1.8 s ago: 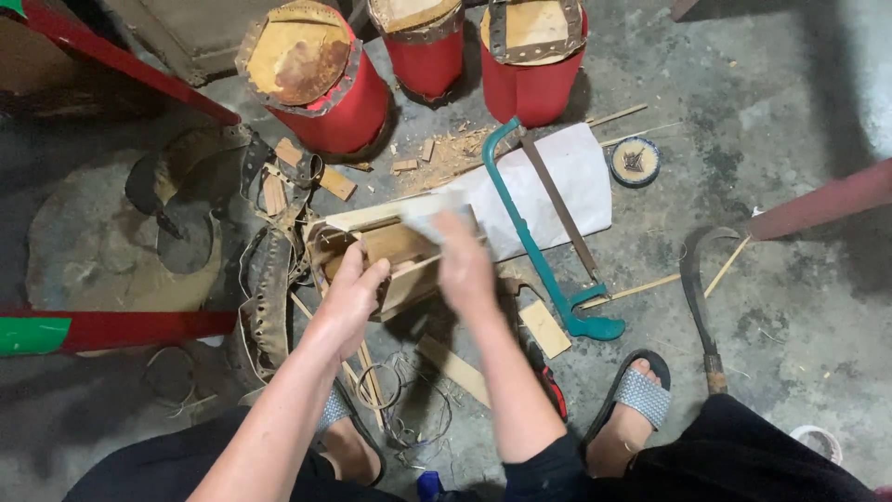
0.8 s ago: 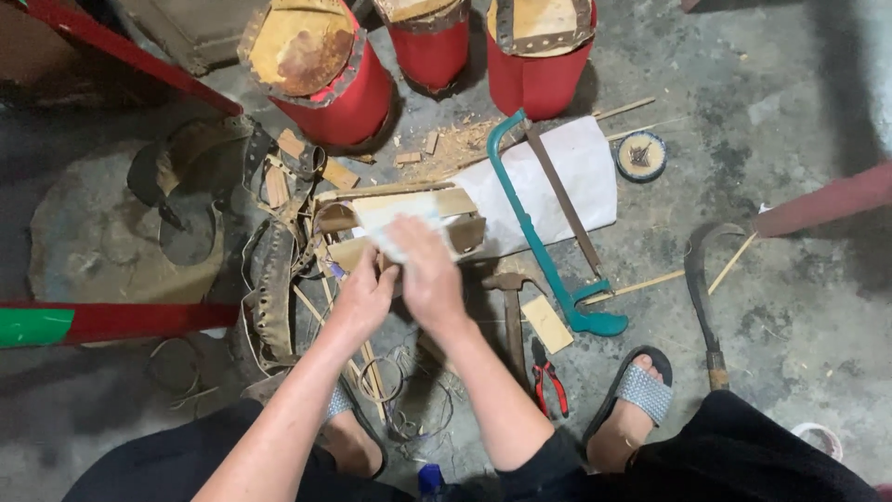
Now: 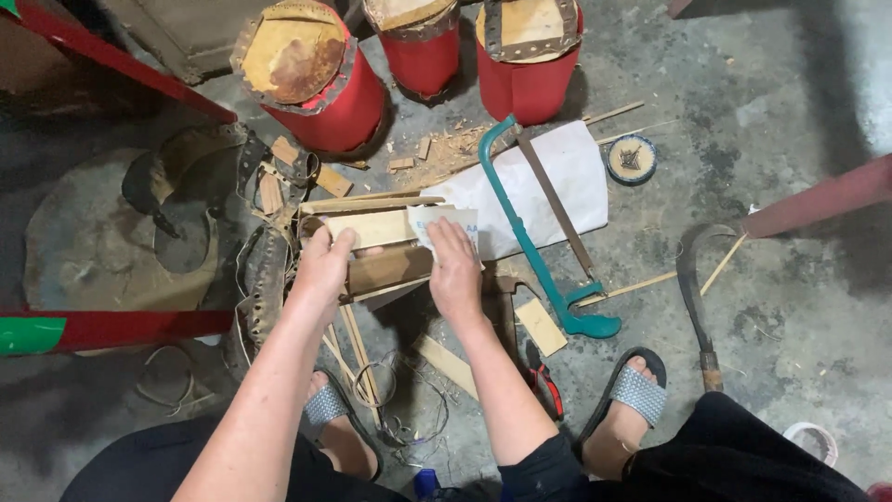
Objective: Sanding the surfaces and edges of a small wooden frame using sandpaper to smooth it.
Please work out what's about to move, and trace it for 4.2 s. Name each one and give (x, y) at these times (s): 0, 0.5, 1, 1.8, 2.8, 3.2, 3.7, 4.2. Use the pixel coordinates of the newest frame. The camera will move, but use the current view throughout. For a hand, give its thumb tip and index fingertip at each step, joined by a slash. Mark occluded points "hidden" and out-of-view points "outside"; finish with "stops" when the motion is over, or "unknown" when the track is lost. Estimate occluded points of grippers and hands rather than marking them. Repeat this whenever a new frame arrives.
piece of sandpaper: (443, 227) (453, 211) (392, 236) (386, 239) (468, 218) (419, 225) (382, 237) (432, 225)
left hand: (353, 226)/(344, 222) (398, 264)/(394, 242) (384, 277)/(385, 255) (380, 282)/(385, 247) (367, 247)/(361, 232) (382, 278)/(373, 244) (372, 267)/(373, 235) (377, 283)/(371, 246)
right hand: (440, 256)/(427, 228) (447, 241)/(436, 214) (379, 263)/(366, 244) (382, 266)/(361, 246) (476, 242)/(461, 213) (415, 254)/(396, 229) (387, 266)/(362, 245) (429, 240)/(412, 225)

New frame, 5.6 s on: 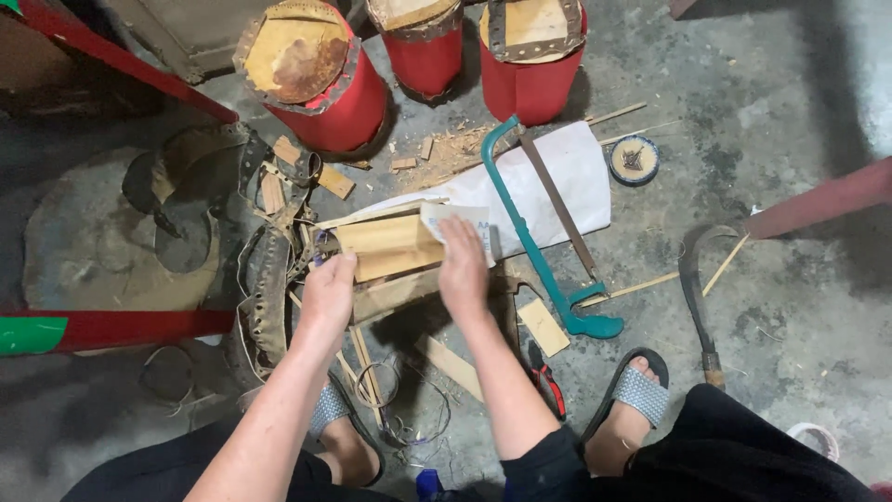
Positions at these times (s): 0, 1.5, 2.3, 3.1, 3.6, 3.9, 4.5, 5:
piece of sandpaper: (457, 229) (460, 216) (452, 216) (464, 222) (438, 226) (463, 223) (502, 222) (478, 223)
left hand: (348, 254)/(364, 257) (397, 279)/(396, 255) (382, 293)/(373, 250) (386, 294)/(384, 259) (390, 274)/(391, 255) (396, 280)/(398, 267) (381, 278)/(385, 263) (397, 282)/(399, 262)
right hand: (449, 246)/(439, 224) (472, 240)/(461, 219) (444, 240)/(431, 219) (461, 243)/(447, 217) (437, 247)/(423, 225) (462, 242)/(447, 220) (506, 225)/(511, 212) (474, 235)/(471, 228)

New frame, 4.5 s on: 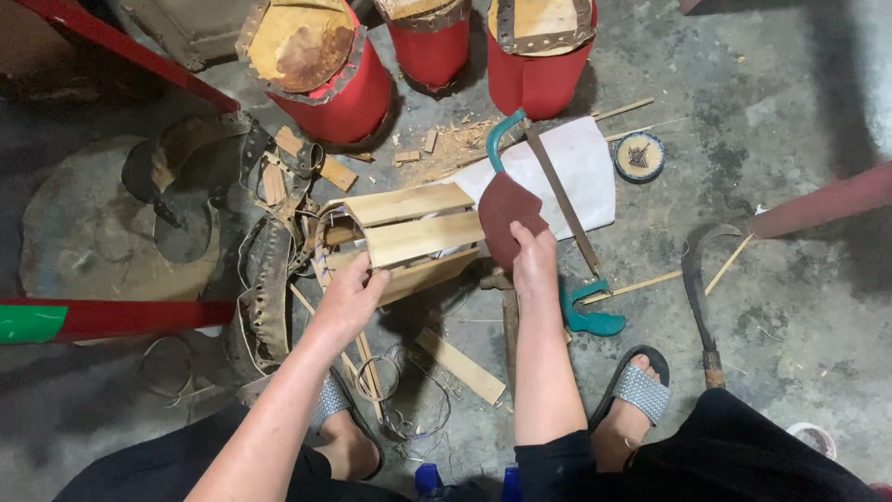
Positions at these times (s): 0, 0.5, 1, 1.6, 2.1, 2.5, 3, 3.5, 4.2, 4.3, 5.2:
piece of sandpaper: (509, 216) (484, 216) (424, 219) (473, 213) (469, 213) (418, 226) (408, 230) (465, 216) (422, 217) (466, 212) (456, 216)
left hand: (388, 270)/(392, 255) (404, 275)/(406, 255) (392, 272)/(395, 259) (403, 278)/(400, 263) (388, 245)/(370, 226) (374, 244)/(359, 230) (371, 249)/(355, 235) (388, 251)/(371, 229) (395, 278)/(393, 244) (396, 280)/(395, 250) (370, 243)/(360, 242)
right hand: (512, 219)/(517, 206) (479, 229)/(476, 222) (430, 249)/(410, 226) (475, 241)/(460, 214) (465, 240)/(456, 216) (422, 256)/(404, 235) (421, 260)/(391, 233) (468, 240)/(448, 215) (431, 250)/(411, 225) (466, 245)/(450, 216) (453, 244)/(439, 219)

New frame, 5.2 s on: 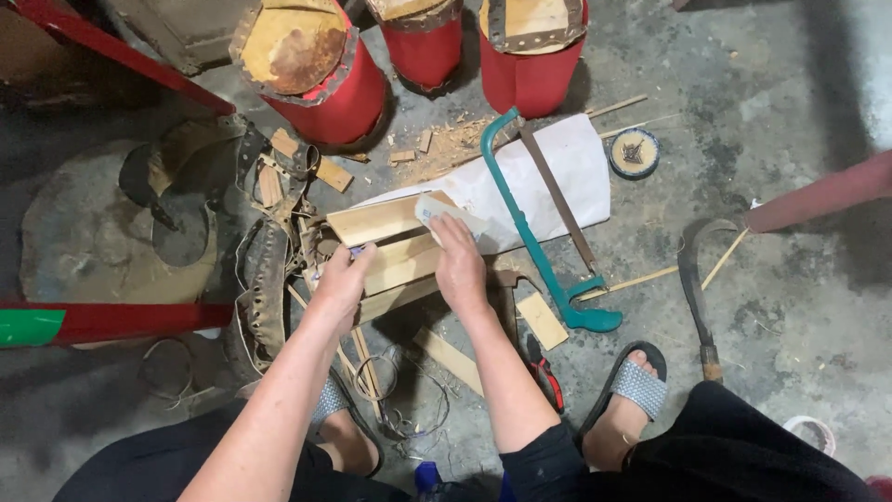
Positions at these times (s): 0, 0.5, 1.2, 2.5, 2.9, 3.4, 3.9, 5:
piece of sandpaper: (449, 218) (416, 228) (463, 219) (392, 237) (377, 245) (455, 219) stops
left hand: (362, 245)/(353, 245) (377, 267)/(370, 247) (383, 272)/(376, 255) (373, 264)/(378, 253) (367, 270)/(374, 263) (370, 248)/(345, 244) (365, 246)/(363, 244) (385, 273)/(385, 260)
right hand: (446, 245)/(431, 221) (422, 253)/(398, 235) (463, 247)/(445, 222) (404, 264)/(376, 240) (391, 272)/(363, 250) (456, 243)/(445, 223) (457, 250)/(442, 228) (455, 248)/(438, 223)

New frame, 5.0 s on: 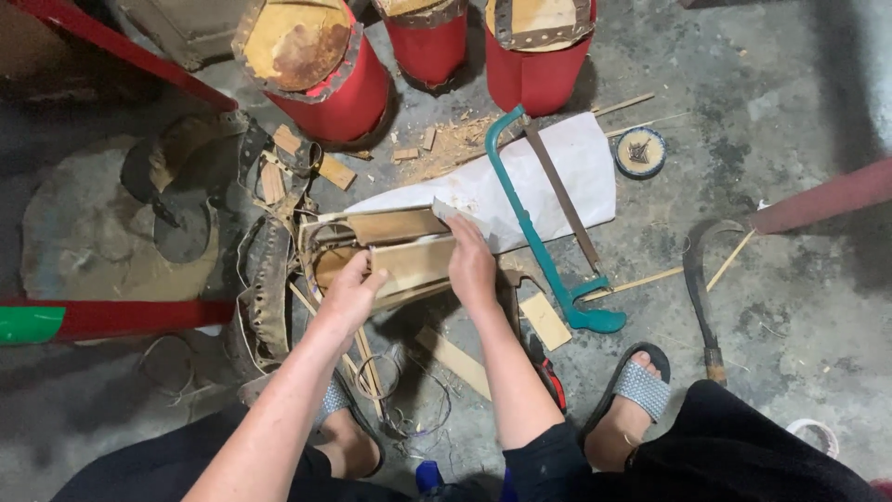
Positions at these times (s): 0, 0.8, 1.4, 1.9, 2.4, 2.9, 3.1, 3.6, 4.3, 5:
slatted wooden drum frame: (389, 258) (394, 251) (391, 254) (389, 259) (388, 261) (383, 245) (385, 246) (381, 246) (372, 241) (387, 228)
piece of sandpaper: (459, 219) (425, 226) (434, 225) (451, 227) (455, 213) (469, 200) (409, 223) (397, 233) (466, 208) (453, 212)
left hand: (392, 271)/(392, 258) (387, 260)/(382, 247) (386, 253)/(369, 248) (355, 235)/(350, 237) (365, 240)/(352, 233) (389, 259)/(370, 235) (394, 272)/(379, 248) (386, 266)/(372, 241) (373, 261)/(364, 237) (397, 271)/(397, 249)
right hand: (462, 246)/(445, 221) (423, 256)/(403, 231) (431, 251)/(411, 230) (449, 253)/(429, 225) (460, 238)/(437, 210) (485, 227)/(469, 199) (419, 252)/(394, 229) (404, 262)/(376, 240) (477, 244)/(468, 216) (452, 240)/(431, 210)

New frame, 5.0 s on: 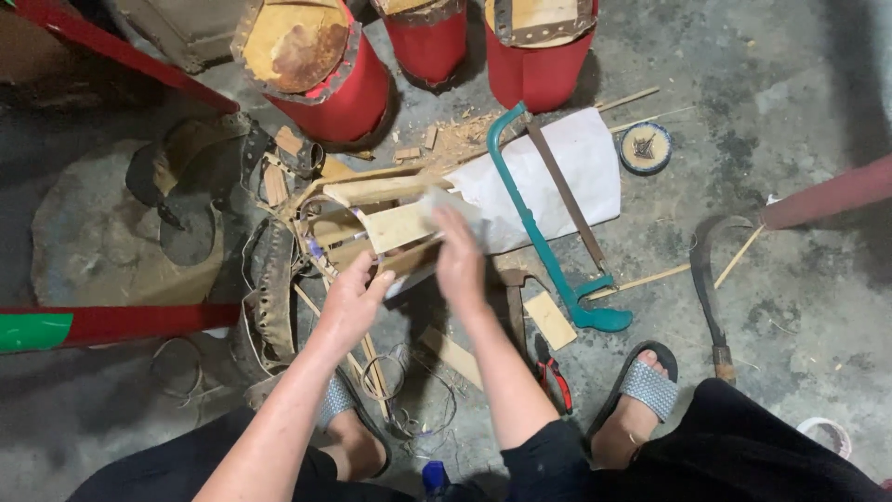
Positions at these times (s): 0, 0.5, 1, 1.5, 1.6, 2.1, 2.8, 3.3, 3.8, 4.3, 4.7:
slatted wooden drum frame: (383, 230) (392, 231) (390, 241) (385, 246) (383, 247) (382, 249) (386, 247) (383, 247) (387, 257) (396, 229) (390, 237)
piece of sandpaper: (450, 212) (459, 205) (442, 215) (395, 230) (397, 230) (437, 220) (395, 232) (386, 234) (478, 212) (480, 207) (458, 211)
left hand: (395, 273)/(395, 251) (400, 294)/(403, 268) (388, 246)/(350, 188) (367, 259)/(336, 210) (363, 262)/(329, 215) (360, 267)/(329, 219) (383, 275)/(348, 220) (370, 269)/(334, 217) (377, 284)/(359, 241) (394, 298)/(400, 243) (375, 295)/(380, 240)
right hand: (450, 240)/(428, 210) (462, 242)/(446, 210) (445, 251)/(426, 221) (399, 263)/(374, 238) (407, 263)/(376, 237) (440, 253)/(422, 223) (407, 265)/(385, 238) (400, 263)/(375, 241) (481, 223)/(481, 212) (484, 221)/(479, 209) (455, 243)/(446, 212)

